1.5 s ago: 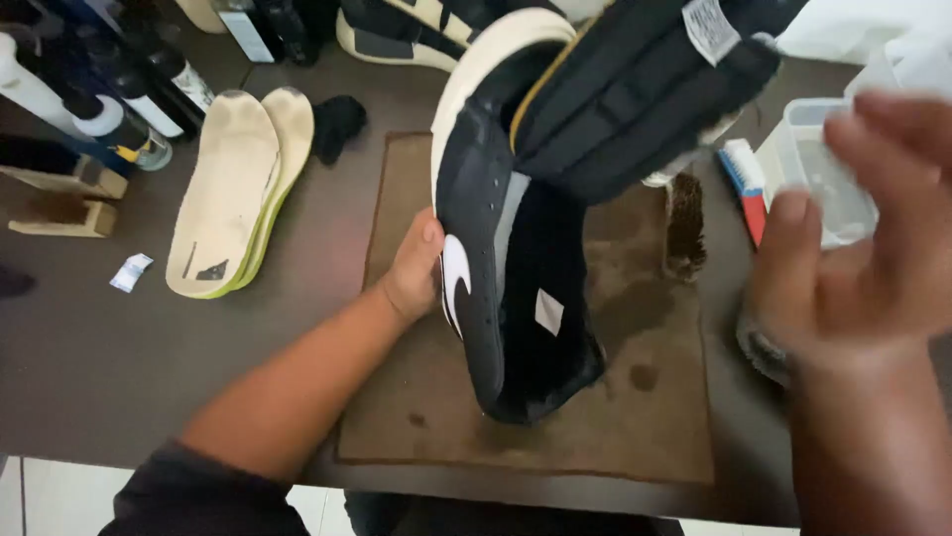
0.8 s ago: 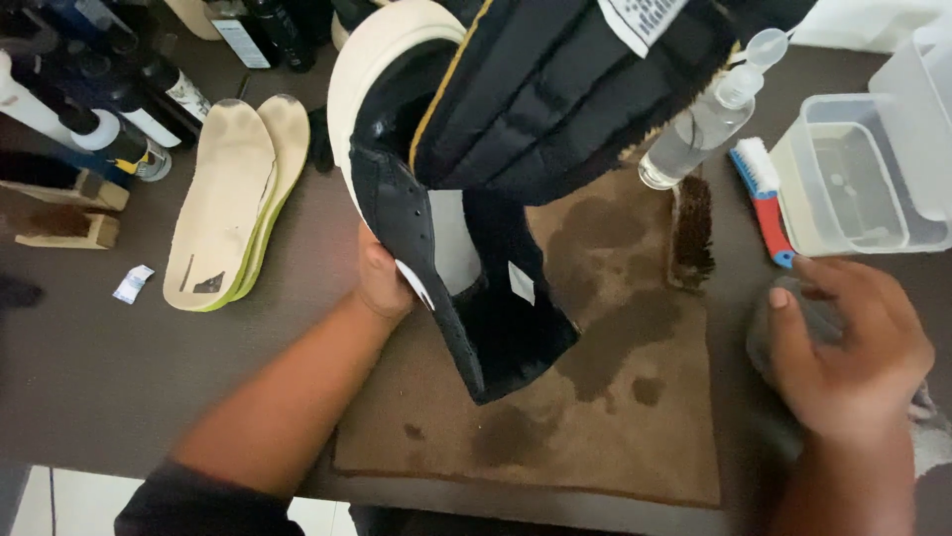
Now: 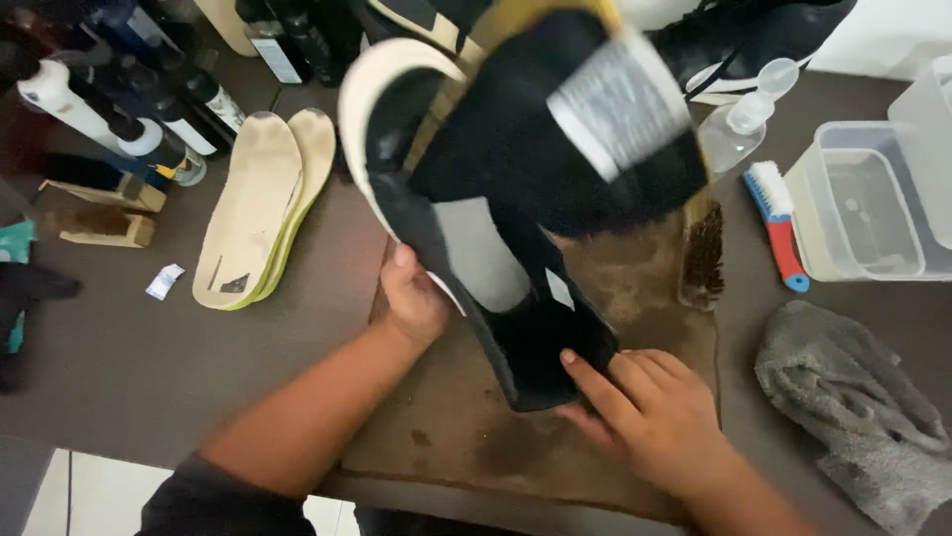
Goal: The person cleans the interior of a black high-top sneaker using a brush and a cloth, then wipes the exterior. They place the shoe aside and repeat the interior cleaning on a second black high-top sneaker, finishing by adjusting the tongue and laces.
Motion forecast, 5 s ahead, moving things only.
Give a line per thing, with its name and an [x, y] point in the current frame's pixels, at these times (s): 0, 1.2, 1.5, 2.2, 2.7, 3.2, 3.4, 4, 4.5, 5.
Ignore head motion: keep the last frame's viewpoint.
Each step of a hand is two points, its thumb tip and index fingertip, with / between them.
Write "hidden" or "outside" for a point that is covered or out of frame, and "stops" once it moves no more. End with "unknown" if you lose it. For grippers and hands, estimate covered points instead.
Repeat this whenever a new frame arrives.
black high-top sneaker: [483, 238] [435, 311] [460, 266] [473, 245] [513, 253] [543, 219] [555, 208] [568, 145] [577, 148] [605, 139]
wooden brush with brown bristles: [702, 253] [702, 253] [702, 253] [702, 253] [702, 253] [702, 253] [702, 253] [702, 253] [720, 263] [730, 288]
left hand: [405, 249]/[430, 217] [550, 417]/[548, 435] [527, 390]/[521, 381] [496, 369]/[490, 389] [415, 64]/[389, 61] [546, 149]/outside [536, 133]/[523, 1] [535, 140]/[532, 41] [551, 145]/[566, 61] [568, 139]/[589, 37]
right hand: [557, 404]/[566, 357] [622, 412]/[614, 411] [595, 412]/[592, 399] [594, 401]/[594, 381] [592, 401]/[592, 381] [597, 404]/[596, 381] [603, 398]/[599, 374] [675, 314]/[762, 278] [705, 295]/[747, 278] [731, 326]/[775, 287]

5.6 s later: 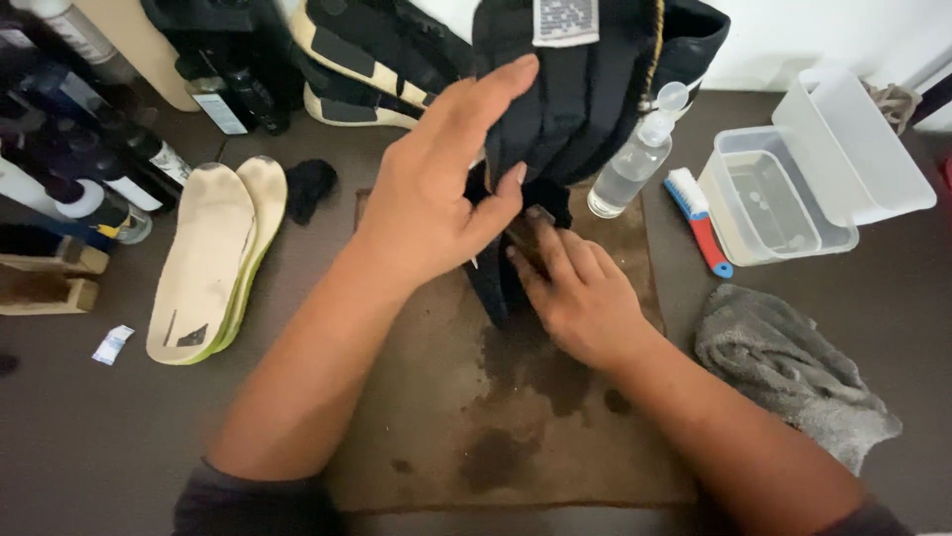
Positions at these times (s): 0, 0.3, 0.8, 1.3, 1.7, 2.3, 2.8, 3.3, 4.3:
wooden brush with brown bristles: [535, 243] [517, 260] [511, 259] [504, 258] [532, 236] [515, 257] [520, 249] [512, 238] [508, 253]
left hand: [511, 167]/[525, 76] [520, 174]/[543, 95] [522, 167]/[541, 88] [515, 166]/[533, 89] [502, 161]/[515, 80] [509, 166]/[528, 82] [512, 174]/[527, 95] [500, 165]/[516, 86] [516, 171]/[537, 97]
right hand: [532, 268]/[509, 245] [528, 292]/[521, 279] [512, 272]/[483, 255] [500, 273]/[492, 241] [548, 266]/[512, 238] [530, 263]/[540, 294] [531, 287]/[507, 237] [530, 273]/[497, 238] [515, 271]/[488, 238]

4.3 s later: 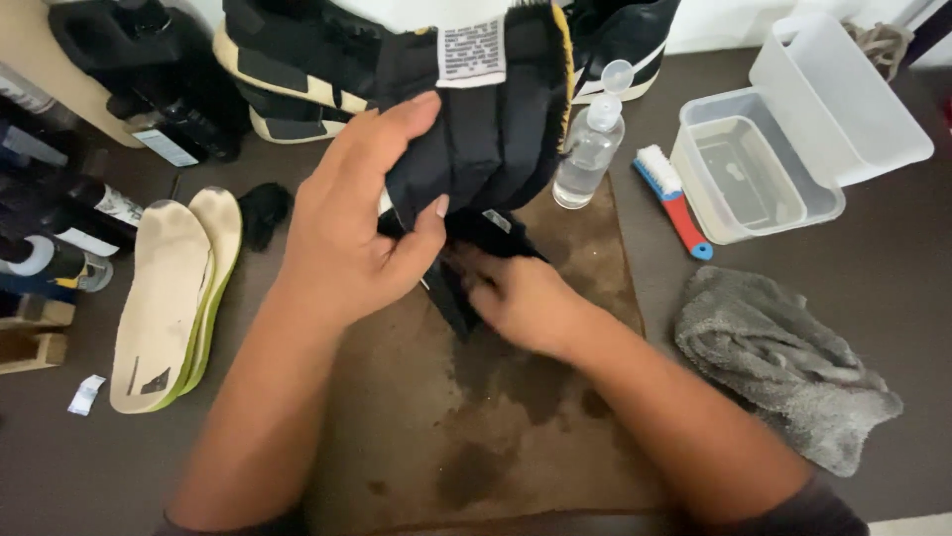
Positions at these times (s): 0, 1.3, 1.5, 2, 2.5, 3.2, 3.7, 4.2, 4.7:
wooden brush with brown bristles: [464, 264] [477, 261] [468, 270] [474, 263] [481, 267] [510, 258] [479, 278] [472, 274] [467, 265]
left hand: [429, 192]/[427, 114] [436, 202]/[434, 121] [437, 201]/[436, 116] [431, 201]/[426, 117] [433, 203]/[429, 116] [429, 203]/[427, 106] [429, 203]/[429, 104] [430, 205]/[426, 108] [434, 211]/[439, 116]
right hand: [474, 282]/[444, 249] [506, 288]/[457, 247] [476, 300]/[467, 242] [514, 305]/[476, 255] [518, 291]/[476, 254] [543, 304]/[522, 237] [493, 294]/[469, 259] [475, 287]/[453, 263] [467, 281]/[460, 268]

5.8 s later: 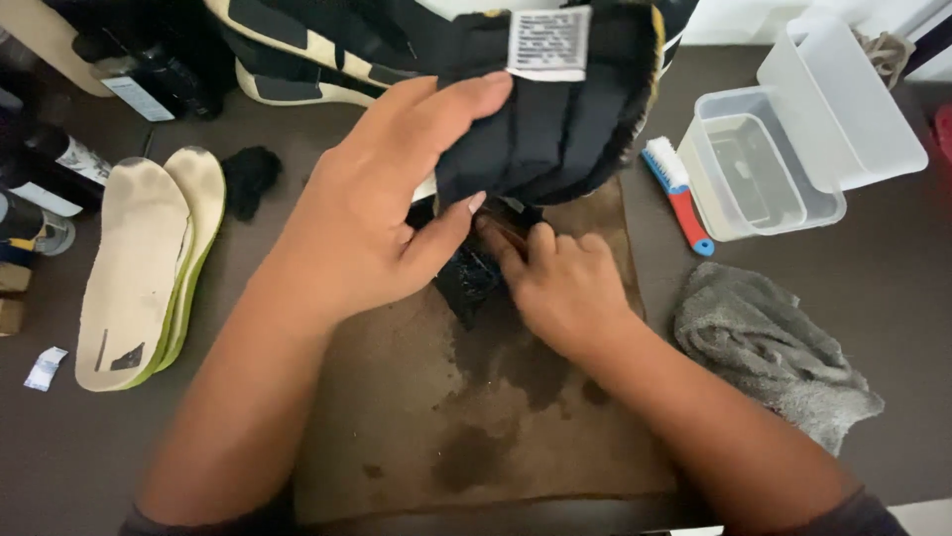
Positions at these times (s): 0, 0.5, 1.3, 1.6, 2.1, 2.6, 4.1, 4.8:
black high-top sneaker: [513, 164] [512, 161] [473, 158] [473, 163] [469, 163] [470, 160] [473, 156] [513, 170]
wooden brush with brown bristles: [506, 238] [487, 259] [642, 271] [639, 249] [607, 253] [584, 256] hidden [583, 250]
grey cloth: [773, 354] [773, 354] [773, 354] [773, 354] [773, 354] [773, 354] [523, 246] [571, 250]
left hand: [465, 195]/[492, 96] [465, 188]/[488, 90] [435, 174]/[430, 66] [433, 175]/[427, 71] [430, 178]/[419, 74] [433, 176]/[423, 71] [441, 180]/[441, 73] [460, 212]/[514, 114]
right hand: [531, 256]/[480, 221] [476, 247]/[509, 285] [667, 312]/[678, 269] [649, 283]/[641, 266] [633, 314]/[597, 293] [616, 337]/[630, 335] [497, 275]/[471, 255] [486, 264]/[489, 250]

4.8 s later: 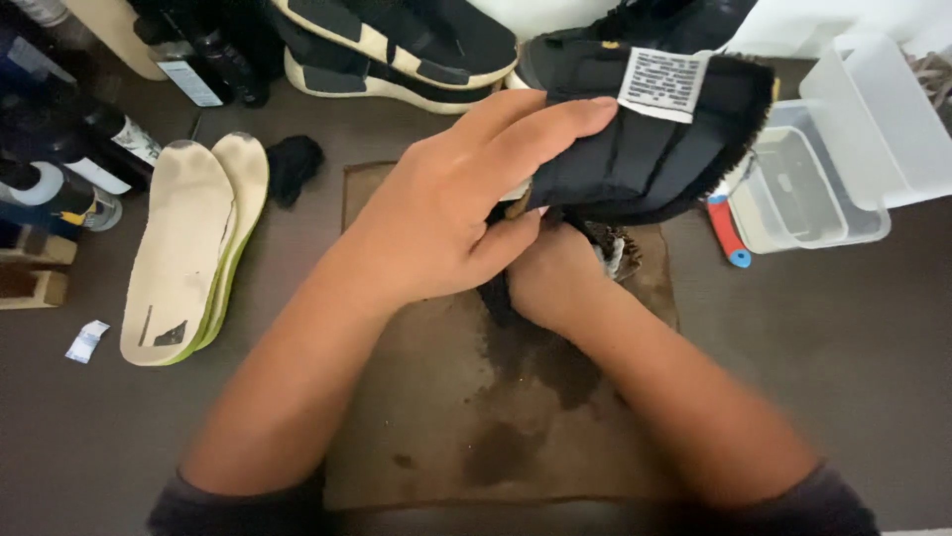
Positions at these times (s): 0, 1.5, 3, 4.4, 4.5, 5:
black high-top sneaker: [580, 171] [571, 179] [554, 182] [546, 193] [544, 204] [575, 218]
grey cloth: [607, 256] [582, 266] [611, 267] [548, 352] [558, 339] [604, 281]
left hand: [517, 210]/[591, 115] [520, 199]/[562, 93] [494, 229]/[548, 123] [481, 228]/[545, 135] [478, 245]/[546, 153] [495, 248]/[586, 169]
right hand: [517, 266]/[520, 252] [578, 290]/[541, 250] [503, 256]/[498, 248] [483, 269]/[486, 265] [492, 282]/[481, 278] [504, 297]/[499, 289]

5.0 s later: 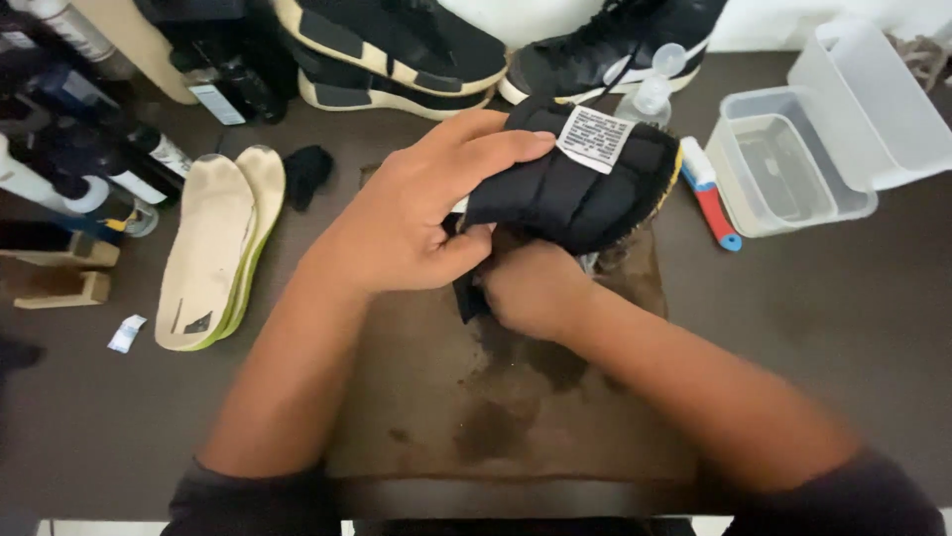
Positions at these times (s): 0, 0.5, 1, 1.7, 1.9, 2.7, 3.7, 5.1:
black high-top sneaker: [535, 194] [531, 183] [547, 187] [539, 180] [550, 200] [544, 173] [537, 163] [444, 161]
grey cloth: [586, 264] [516, 305] [607, 261] [531, 256] [637, 287] [591, 246] [612, 240] [767, 272]
left hand: [469, 226]/[538, 146] [476, 204]/[515, 107] [484, 229]/[561, 145] [487, 218]/[534, 121] [493, 231]/[558, 143] [492, 216]/[550, 114] [483, 210]/[538, 111] [365, 102]/[361, 86]
right hand: [500, 289]/[496, 281] [546, 348]/[516, 298] [518, 278]/[526, 281] [559, 291]/[533, 242] [549, 290]/[555, 278] [506, 266]/[510, 240] [513, 259]/[507, 255] [752, 328]/[852, 262]

